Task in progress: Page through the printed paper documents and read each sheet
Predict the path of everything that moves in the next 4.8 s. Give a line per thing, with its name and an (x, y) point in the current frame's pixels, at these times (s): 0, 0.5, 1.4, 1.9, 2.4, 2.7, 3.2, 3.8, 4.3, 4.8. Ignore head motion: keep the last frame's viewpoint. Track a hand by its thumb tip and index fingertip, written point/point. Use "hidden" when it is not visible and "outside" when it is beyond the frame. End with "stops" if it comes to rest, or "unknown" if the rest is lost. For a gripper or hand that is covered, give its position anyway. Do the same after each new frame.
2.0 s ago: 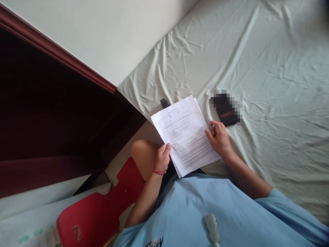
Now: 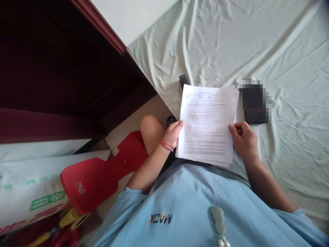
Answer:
stack of printed white papers: (207, 125) (206, 128) (202, 128) (214, 96) (216, 101) (209, 119) (207, 133) (208, 137) (208, 138) (210, 139)
left hand: (187, 121)/(188, 125) (187, 121)/(187, 125) (186, 124)/(188, 126) (187, 105)/(182, 91) (192, 107)/(188, 91) (190, 112)/(194, 109) (190, 109)/(192, 111) (199, 114)/(200, 120) (198, 113)/(196, 117) (199, 114)/(196, 121)
right hand: (227, 126)/(230, 131) (226, 131)/(229, 135) (219, 137)/(223, 139) (240, 122)/(236, 117) unknown

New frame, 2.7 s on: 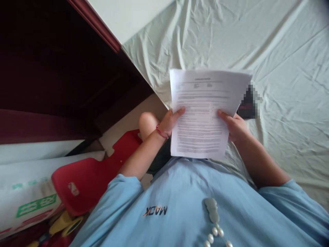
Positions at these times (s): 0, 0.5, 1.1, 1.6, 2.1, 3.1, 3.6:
stack of printed white papers: (203, 114) (202, 127) (203, 130) (203, 132) (204, 133) (206, 126) (207, 122)
left hand: (185, 107)/(188, 105) (184, 104)/(187, 108) (194, 109)/(195, 115) (192, 108)/(191, 112) (193, 109)/(190, 117) (186, 105)/(184, 109) (187, 104)/(186, 105)
right hand: (217, 110)/(214, 110) (218, 114)/(221, 105) (200, 101)/(192, 95) (195, 97)/(192, 100) (193, 101)/(184, 95) (189, 93)/(188, 97) (189, 81)/(187, 85)

